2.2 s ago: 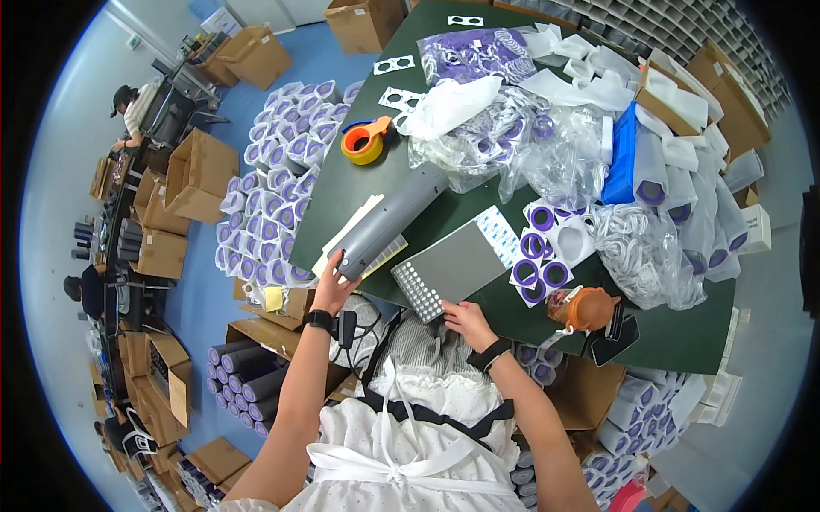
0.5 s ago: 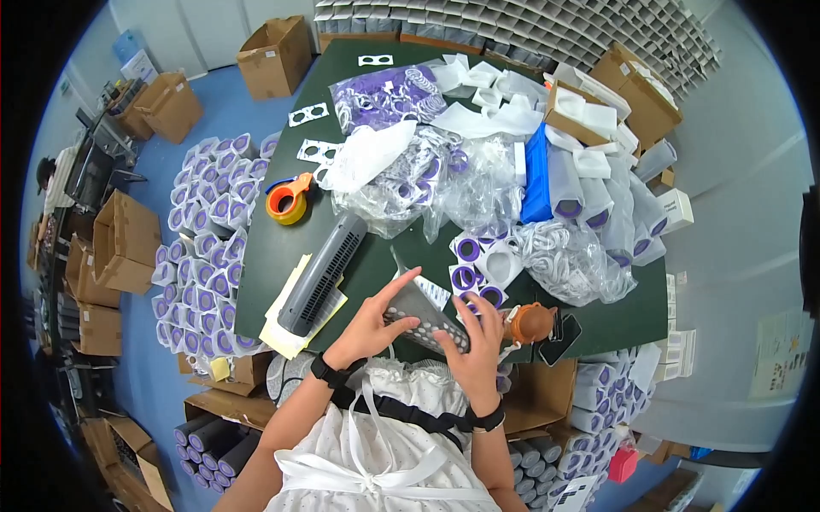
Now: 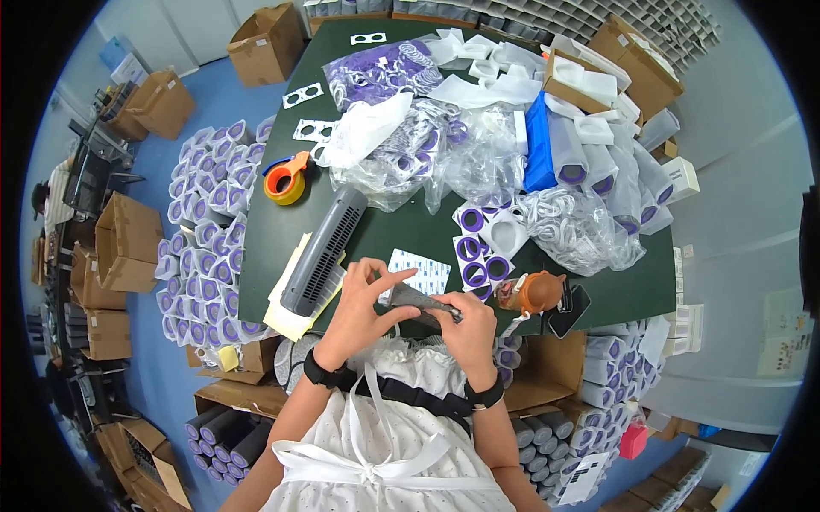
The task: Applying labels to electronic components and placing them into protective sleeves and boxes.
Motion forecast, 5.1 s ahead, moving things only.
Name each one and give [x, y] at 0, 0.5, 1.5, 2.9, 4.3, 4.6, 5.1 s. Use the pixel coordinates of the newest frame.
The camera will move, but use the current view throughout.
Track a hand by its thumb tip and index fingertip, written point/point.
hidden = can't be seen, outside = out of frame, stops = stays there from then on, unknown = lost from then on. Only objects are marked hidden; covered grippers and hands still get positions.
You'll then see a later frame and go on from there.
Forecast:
gray cylindrical tower fan with purple grille: [324, 252] [324, 252] [324, 252] [308, 245] [338, 252] [348, 260] [351, 268]
gray sheet of round stickers: [416, 305] [417, 310] [412, 316] [439, 291] [438, 280] stops
left hand: [411, 311]/[411, 276] [401, 295]/[403, 289] [392, 305]/[406, 294] [302, 242]/[313, 235] [348, 267]/[321, 244] [362, 280]/[320, 253] [363, 286]/[329, 258]
right hand: [433, 309]/[436, 298] [420, 308]/[424, 295] [414, 308]/[420, 296] [458, 253]/[463, 259] [422, 257]/[427, 257] [394, 224]/[400, 223] [370, 218]/[376, 214]

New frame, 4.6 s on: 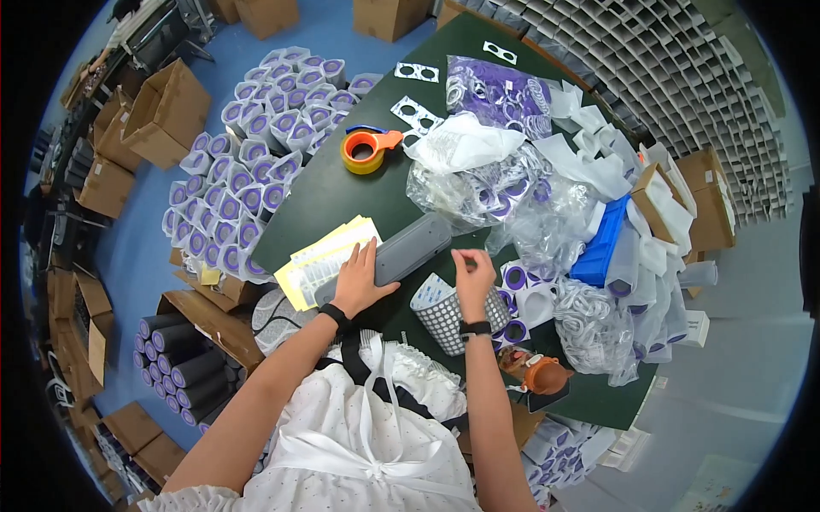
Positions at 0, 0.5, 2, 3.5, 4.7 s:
gray cylindrical tower fan with purple grille: [391, 257] [389, 266] [392, 264] [393, 261] [389, 275]
left hand: [395, 283]/[368, 238] [394, 290]/[375, 247] [394, 291]/[378, 246] [394, 289]/[379, 244] [329, 310]/[324, 277]
right hand: [454, 251]/[460, 253] [433, 232]/[440, 231] [437, 252]/[443, 243] [446, 244]/[448, 234] [450, 244]/[458, 246]

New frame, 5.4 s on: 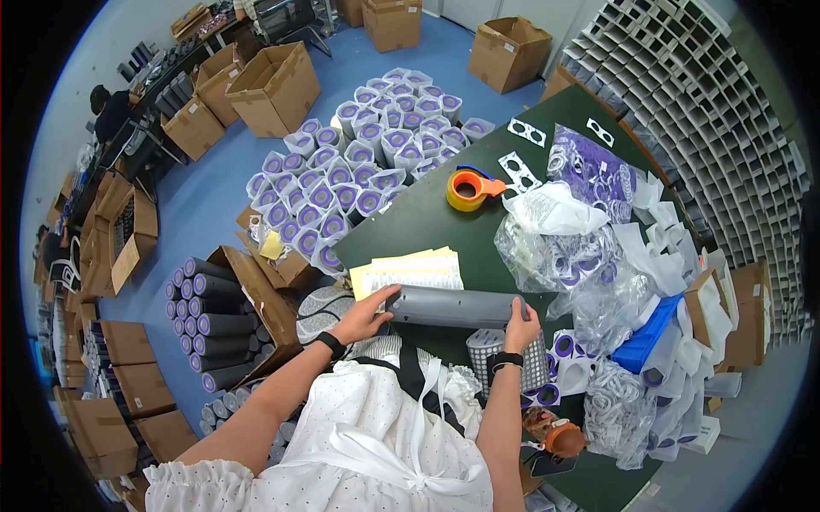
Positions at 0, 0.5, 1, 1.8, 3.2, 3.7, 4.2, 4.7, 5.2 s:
left hand: [390, 318]/[398, 286] [388, 313]/[399, 285] [390, 317]/[396, 302] [387, 319]/[396, 301] [394, 290]/[383, 273] [389, 297]/[379, 277] [384, 312]/[381, 285] stops
right hand: [517, 299]/[523, 304] [517, 300]/[524, 305] [517, 301]/[525, 307] [517, 301]/[524, 308] [519, 317]/[522, 311] [501, 320]/[517, 308] stops

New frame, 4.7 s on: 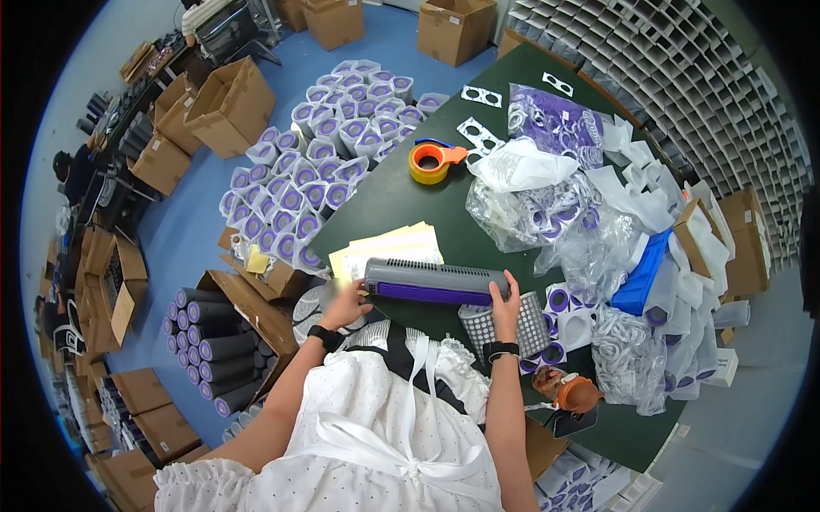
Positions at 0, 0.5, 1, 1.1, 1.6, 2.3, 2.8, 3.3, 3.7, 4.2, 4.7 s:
gray cylindrical tower fan with purple grille: [436, 283] [437, 283] [440, 272] [442, 271] [442, 269] [447, 248] [449, 245] stops
yellow-backed label sheet: [389, 253] [389, 253] [389, 253] [389, 253] [389, 253] [389, 280] stops
left hand: [370, 309]/[366, 281] [374, 304]/[368, 278] [375, 283]/[367, 276] [377, 279]/[368, 277] [383, 259]/[366, 270] [361, 292]/[346, 277] [352, 281]/[342, 276] [350, 277]/[345, 278] [349, 276]/[344, 279] [348, 276]/[343, 279] [344, 273]/[340, 266]
right hand: [491, 283]/[502, 272] [492, 280]/[505, 274] [512, 278]/[528, 266] [503, 283]/[521, 269] [498, 279]/[513, 265] [474, 266]/[513, 253] unknown

